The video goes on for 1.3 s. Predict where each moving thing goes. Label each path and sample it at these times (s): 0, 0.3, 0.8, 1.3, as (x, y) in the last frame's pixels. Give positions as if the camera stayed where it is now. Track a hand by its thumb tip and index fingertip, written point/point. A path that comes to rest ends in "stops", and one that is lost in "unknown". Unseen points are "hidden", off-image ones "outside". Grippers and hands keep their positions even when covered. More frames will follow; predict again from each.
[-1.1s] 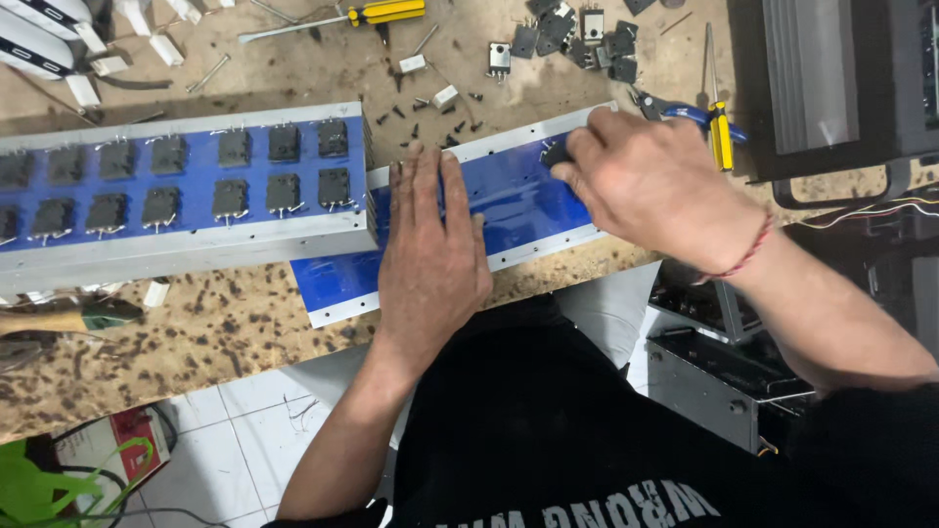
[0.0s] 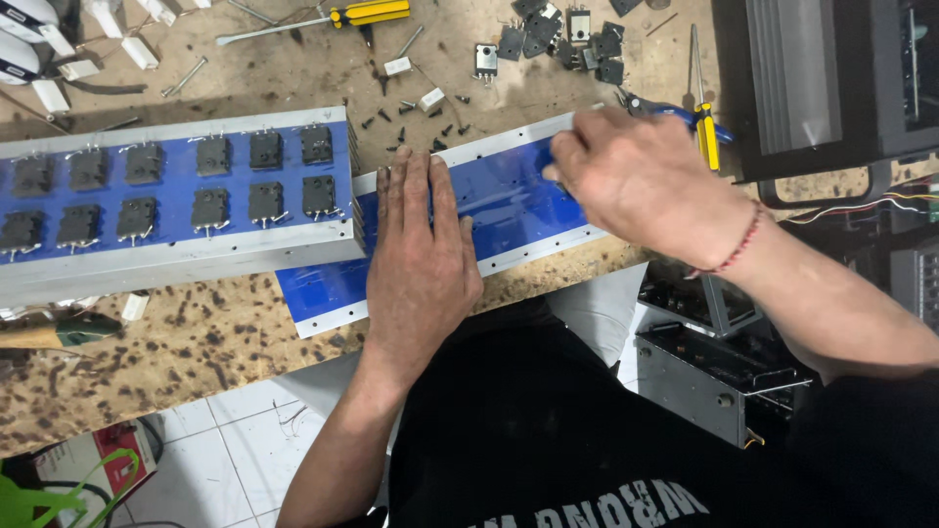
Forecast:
right hand: (581, 166)/(580, 163) (572, 173)/(559, 146) (566, 181)/(569, 148) (579, 158)/(592, 167)

